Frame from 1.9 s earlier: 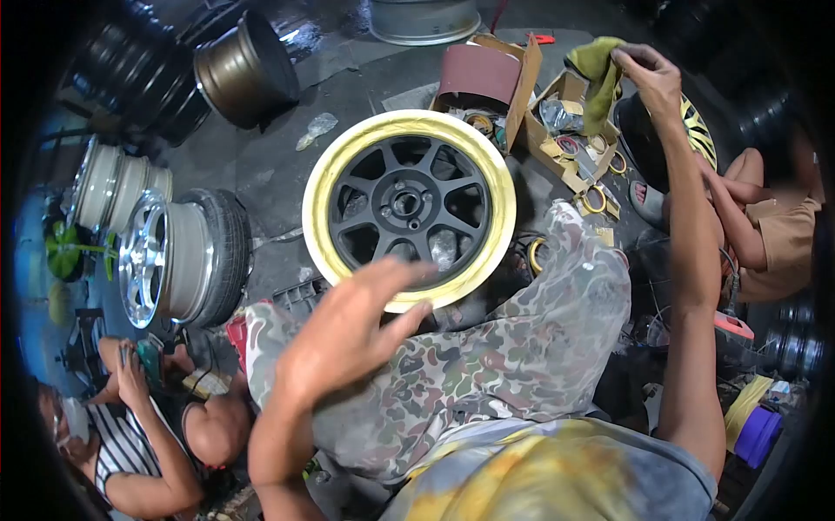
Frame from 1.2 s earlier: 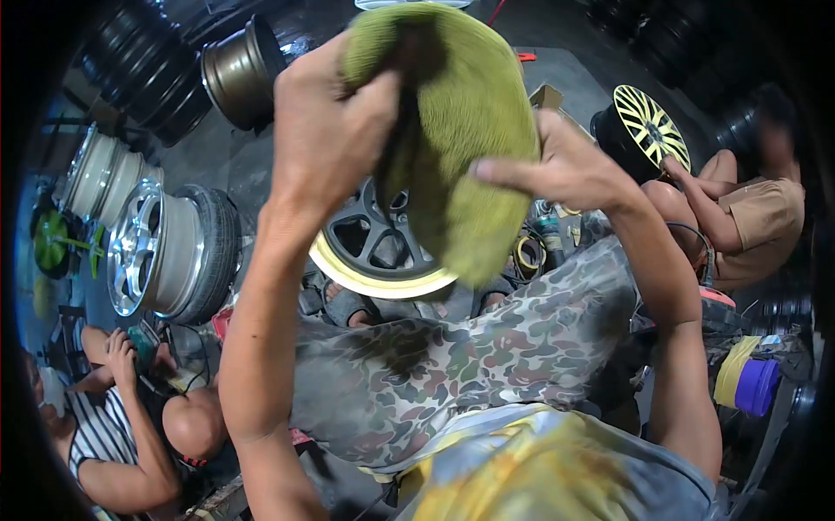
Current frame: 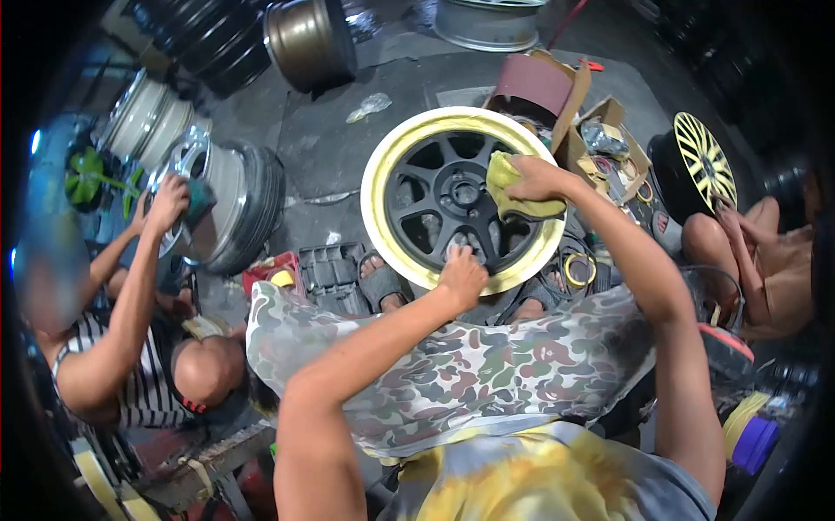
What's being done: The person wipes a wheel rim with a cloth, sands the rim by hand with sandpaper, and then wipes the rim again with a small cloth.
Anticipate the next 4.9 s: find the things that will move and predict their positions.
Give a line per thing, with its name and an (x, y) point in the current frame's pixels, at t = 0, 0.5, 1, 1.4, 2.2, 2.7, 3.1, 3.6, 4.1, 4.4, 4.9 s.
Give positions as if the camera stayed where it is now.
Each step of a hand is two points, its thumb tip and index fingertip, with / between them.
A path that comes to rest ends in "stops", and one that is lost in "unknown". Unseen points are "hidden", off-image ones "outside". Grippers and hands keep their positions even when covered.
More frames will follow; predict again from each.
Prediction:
yellow-green cloth: (515, 189) (504, 199) (490, 226) (394, 185) (426, 163) (430, 159) (391, 174) (413, 190) (423, 223) (451, 288) (479, 246)
left hand: (470, 291)/(470, 274) (453, 338)/(459, 322) (458, 348)/(459, 327) (466, 365)/(475, 341) (451, 355)/(451, 334) (449, 362)/(450, 339) (453, 356)/(452, 337) (457, 361)/(461, 336) (451, 372)/(462, 349) (440, 363)/(450, 335) (452, 355)/(467, 332)
right hand: (505, 188)/(504, 162) (499, 207)/(493, 189) (478, 222)/(475, 216) (379, 190)/(389, 186) (412, 163)/(420, 162) (423, 163)/(421, 154) (407, 185)/(401, 181) (395, 190)/(408, 180) (432, 242)/(427, 234) (466, 292)/(459, 282) (484, 255)/(479, 237)

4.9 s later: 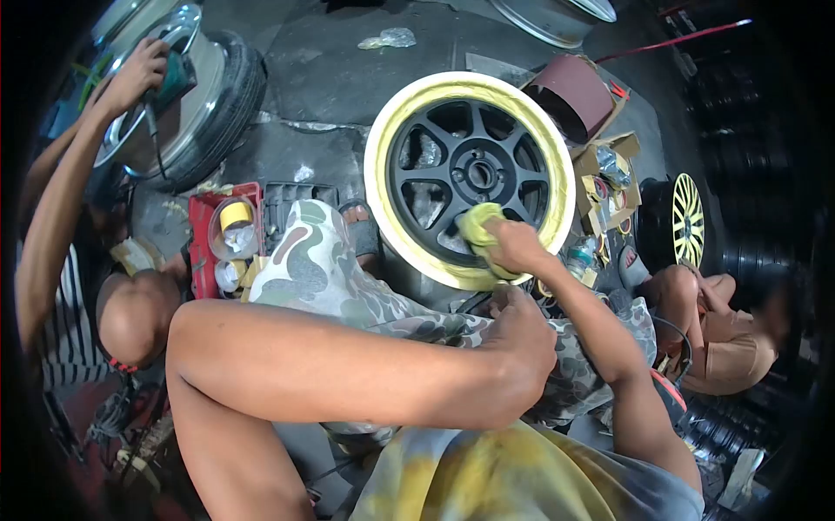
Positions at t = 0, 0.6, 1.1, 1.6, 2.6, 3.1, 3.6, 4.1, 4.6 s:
yellow-green cloth: (484, 234) (527, 247) (556, 212) (546, 215) (545, 165) (554, 111) (517, 136) (533, 85) (452, 131)
left hand: (485, 372)/(498, 347) (469, 386)/(474, 368) (468, 386)/(470, 368) (468, 384)/(475, 361) (472, 388)/(467, 369) (472, 394)/(471, 370) (469, 386)/(470, 361) (474, 392)/(475, 367) (476, 382)/(482, 357)
right hand: (488, 246)/(486, 225) (531, 257)/(526, 243) (550, 228)/(552, 211) (541, 216)/(539, 216) (555, 185)/(546, 168) (557, 100)/(547, 100) (510, 133)/(509, 134) (532, 79)/(528, 82) (458, 162)/(449, 135)

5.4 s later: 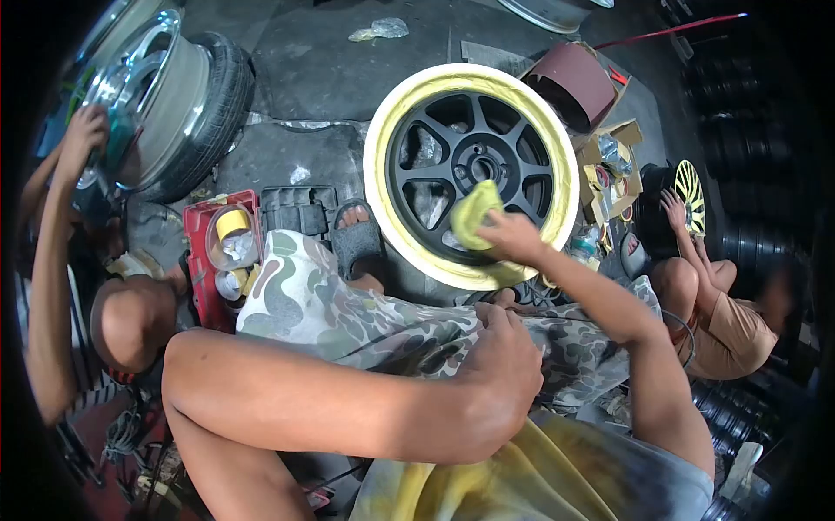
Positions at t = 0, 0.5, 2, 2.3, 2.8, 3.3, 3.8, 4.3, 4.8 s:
yellow-green cloth: (476, 215) (462, 235) (456, 90) (431, 228) (501, 94) (497, 257) (503, 138) (618, 212) (574, 233)
left hand: (488, 380)/(485, 360) (481, 387)/(482, 368) (491, 397)/(481, 368) (494, 378)/(485, 347) (493, 370)/(489, 340) (481, 407)/(475, 376) (611, 254)/(605, 219) (466, 202)/(432, 140) (289, 351)/(273, 350)
right hand: (487, 250)/(476, 228) (459, 258)/(462, 241) (457, 97)/(454, 79) (445, 246)/(435, 246) (491, 99)/(500, 92) (498, 284)/(500, 258) (501, 133)/(501, 116) (626, 183)/(612, 179) (570, 224)/(569, 210)

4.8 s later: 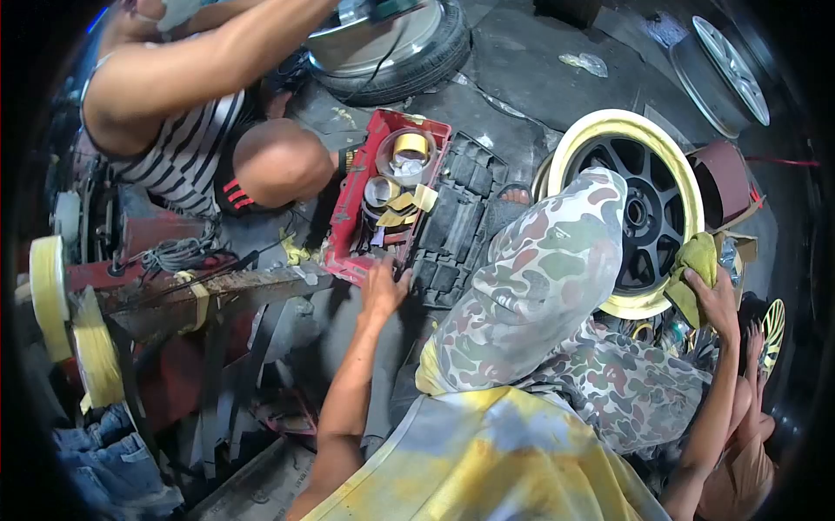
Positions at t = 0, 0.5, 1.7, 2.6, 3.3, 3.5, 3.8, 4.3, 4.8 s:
yellow-green cloth: (691, 275) (668, 273) (382, 239) stops
worn brownish sandpaper piece: hidden hidden hidden (497, 168) (539, 164) (528, 161) (616, 195) (617, 273) (599, 262)
pale yellow sandpaper piece: hidden hidden hidden (478, 160) (501, 182) (516, 187) (445, 169) hidden hidden
left hand: (408, 267)/(393, 260) (388, 224)/(378, 205) (416, 156)/(411, 150) (469, 163)/(466, 134) (490, 164)/(489, 164) (509, 167)/(508, 169) (440, 146)/(435, 148) (522, 101)/(516, 92) (629, 396)/(635, 375)
right hand: (690, 269)/(691, 262) (665, 267)/(667, 261) (541, 215)/(522, 217) (551, 189)/(536, 185) (562, 171)/(553, 168) (545, 171)/(538, 172) (612, 188)/(614, 188) (615, 270)/(619, 266) (599, 268)/(597, 268)

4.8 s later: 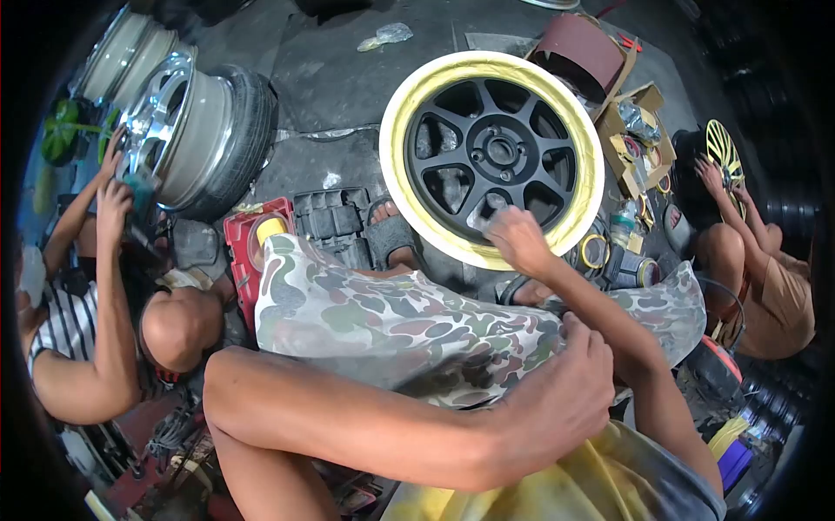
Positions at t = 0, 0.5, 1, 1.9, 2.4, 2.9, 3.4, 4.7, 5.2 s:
worn brownish sandpaper piece: (491, 229) (440, 114) hidden hidden (434, 90) (409, 126) (453, 76) (529, 94) (552, 120)
left hand: (558, 398)/(557, 370) (551, 375)/(537, 357) (559, 371)/(547, 323) (529, 340)/(506, 297) (566, 358)/(545, 326) (546, 349)/(531, 318) (539, 353)/(525, 323) (511, 348)/(501, 318) (523, 338)/(513, 311)
right hand: (494, 236)/(493, 235) (447, 111)/(437, 106) (421, 159)/(406, 159) (435, 155)/(406, 155) (447, 103)/(423, 95) (434, 128)/(408, 122) (454, 77)/(452, 78) (526, 86)/(534, 89) (449, 85)/(451, 81)

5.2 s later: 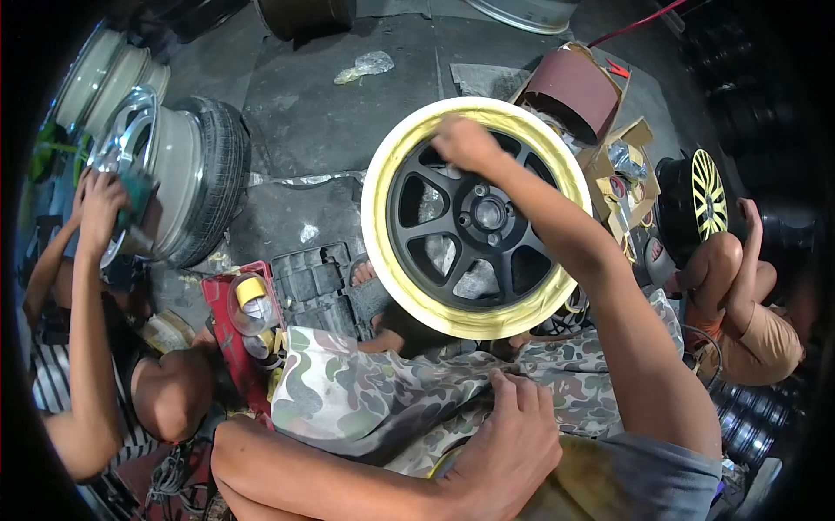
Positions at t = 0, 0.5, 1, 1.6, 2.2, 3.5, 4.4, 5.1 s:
worn brownish sandpaper piece: (540, 172) (563, 205) (543, 164) (555, 179) (541, 158) hidden (567, 239) (618, 261)
left hand: (516, 432)/(506, 407) (502, 445)/(496, 422) (504, 425)/(510, 404) (489, 412)/(494, 385) (482, 418)/(482, 395) (488, 428)/(480, 409) (508, 410)/(506, 389) (476, 242)/(461, 221)
right hand: (436, 139)/(438, 133) (562, 201)/(562, 197) (547, 167)/(545, 156) (555, 182)/(554, 176) (539, 159)/(537, 152) (398, 223)/(400, 216) (567, 229)/(571, 226) (621, 258)/(620, 246)

